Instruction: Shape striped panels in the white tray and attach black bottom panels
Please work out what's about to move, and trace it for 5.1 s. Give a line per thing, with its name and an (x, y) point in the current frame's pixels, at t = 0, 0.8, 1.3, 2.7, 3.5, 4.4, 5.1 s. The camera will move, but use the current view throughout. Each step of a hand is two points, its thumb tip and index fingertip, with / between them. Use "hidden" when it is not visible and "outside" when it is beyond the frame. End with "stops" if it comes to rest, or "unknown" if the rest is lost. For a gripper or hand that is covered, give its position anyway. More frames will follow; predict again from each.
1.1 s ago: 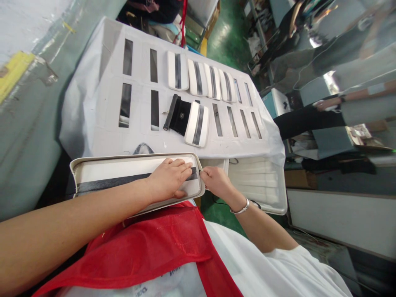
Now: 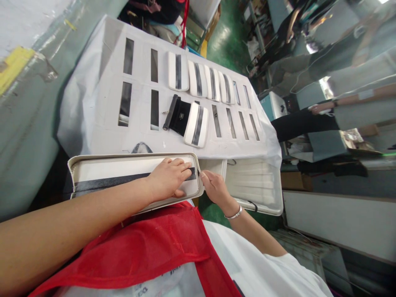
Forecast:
white black-striped tray-shaped bag body: (136, 181) (136, 181) (137, 179) (135, 179) (138, 178) (153, 179) (154, 177)
left hand: (183, 192)/(189, 176) (184, 193)/(188, 175) (184, 193)/(189, 174) (183, 191)/(188, 175) (184, 192)/(189, 174) (185, 197)/(181, 188) (151, 162)/(159, 152)
right hand: (201, 173)/(203, 184) (197, 171)/(200, 174) (193, 172)/(200, 174) (198, 164)/(201, 175) (193, 170)/(199, 174) stops

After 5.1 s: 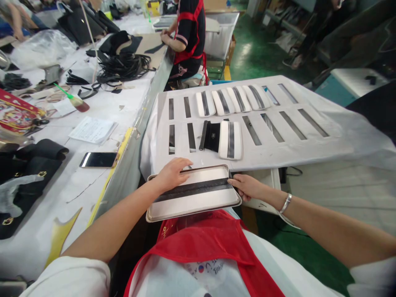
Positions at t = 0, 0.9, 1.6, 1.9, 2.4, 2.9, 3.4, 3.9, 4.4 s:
left hand: (190, 176)/(194, 168) (187, 175)/(190, 173) (188, 176)/(191, 176) (188, 176)/(190, 177) (195, 187)/(191, 174) (193, 211)/(194, 209) (191, 218)/(192, 214) (192, 213)/(191, 215) (191, 210)/(191, 215)

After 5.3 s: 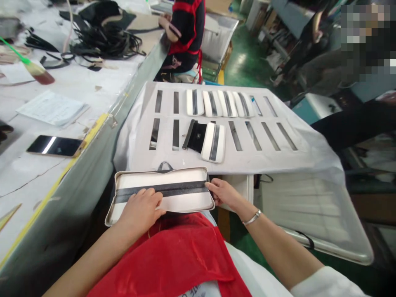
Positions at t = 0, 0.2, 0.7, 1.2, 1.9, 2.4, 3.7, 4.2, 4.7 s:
left hand: (161, 207)/(157, 207) (163, 208)/(154, 210) (164, 212)/(157, 208) (170, 197)/(164, 193) (180, 173)/(185, 173) (174, 175)/(183, 174) (119, 175)/(133, 169) (122, 178)/(134, 176) (121, 180)/(134, 176)
right hand: (205, 183)/(212, 189) (206, 182)/(213, 188) (204, 183)/(212, 187) (204, 182)/(209, 182) (196, 169)/(195, 170) (194, 171)/(195, 173) (152, 174)/(160, 169) (151, 173)/(160, 169) (140, 175)/(147, 170)

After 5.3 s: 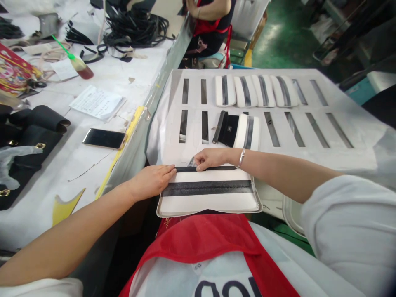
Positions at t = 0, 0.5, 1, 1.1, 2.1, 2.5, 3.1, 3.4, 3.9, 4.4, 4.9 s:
white black-striped tray-shaped bag body: (208, 188) (201, 187) (205, 190) (205, 190) (204, 190) (202, 188) (200, 188) (200, 188) (202, 188) (203, 186) (206, 187)
left hand: (168, 179)/(176, 172) (184, 180)/(192, 172) (238, 221)/(236, 214) (236, 221)/(236, 213) (236, 217)/(233, 215) (236, 213)/(232, 215) (233, 210)/(232, 211) (233, 207)/(232, 208) (210, 213)/(207, 210) (210, 210)/(205, 210) (180, 215)/(178, 207)
right hand: (198, 172)/(202, 168) (230, 178)/(232, 178) (255, 219)/(251, 217) (256, 219)/(251, 218) (256, 215)/(252, 217) (249, 208)/(247, 208) (245, 208)/(244, 225) (235, 205)/(233, 219) (226, 204)/(220, 218) (216, 204)/(213, 220) (204, 207)/(199, 224)

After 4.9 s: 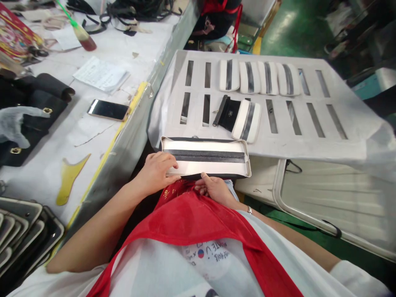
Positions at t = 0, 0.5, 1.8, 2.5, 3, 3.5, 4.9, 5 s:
white black-striped tray-shaped bag body: (204, 157) (203, 158) (200, 157) (213, 158) (206, 160) (206, 160) (199, 165) (198, 165)
yellow Y-shaped plastic scraper: (69, 175) (69, 175) (69, 175) (69, 175) (115, 172) (181, 167) (262, 162) (259, 162)
left hand: (179, 175)/(178, 168) (175, 178)/(176, 175) (168, 171)/(168, 170) (130, 158)/(127, 149) unknown
right hand: (202, 173)/(196, 185) (195, 174)/(189, 186) (185, 175)/(178, 187) (217, 173)/(214, 185) (197, 196)/(199, 204) (233, 195)/(227, 180) (255, 165)/(257, 169) (255, 165)/(257, 169)

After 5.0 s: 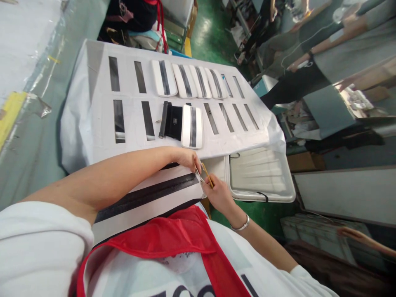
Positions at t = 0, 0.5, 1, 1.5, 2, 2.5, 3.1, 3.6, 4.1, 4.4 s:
white black-striped tray-shaped bag body: (148, 195) (144, 197) (134, 201) (139, 208) (139, 204) (141, 191) (145, 188) (141, 192) (137, 197) (141, 194)
yellow Y-shaped plastic scraper: (207, 176) (194, 182) (185, 192) (209, 202) (228, 179) (210, 174) (224, 183) (220, 179) (217, 176) (216, 174)
left hand: (193, 172)/(199, 174) (193, 173)/(198, 176) (194, 177)/(193, 181) (195, 182)/(196, 182) (192, 185)/(199, 183) (193, 190)/(198, 183) (192, 188)/(200, 182) unknown
right hand: (204, 184)/(206, 186) (203, 189)/(203, 188) (200, 190)/(198, 185) (211, 206)/(206, 195) (215, 189)/(218, 191) (198, 184)/(201, 182) (206, 185)/(207, 188) unknown

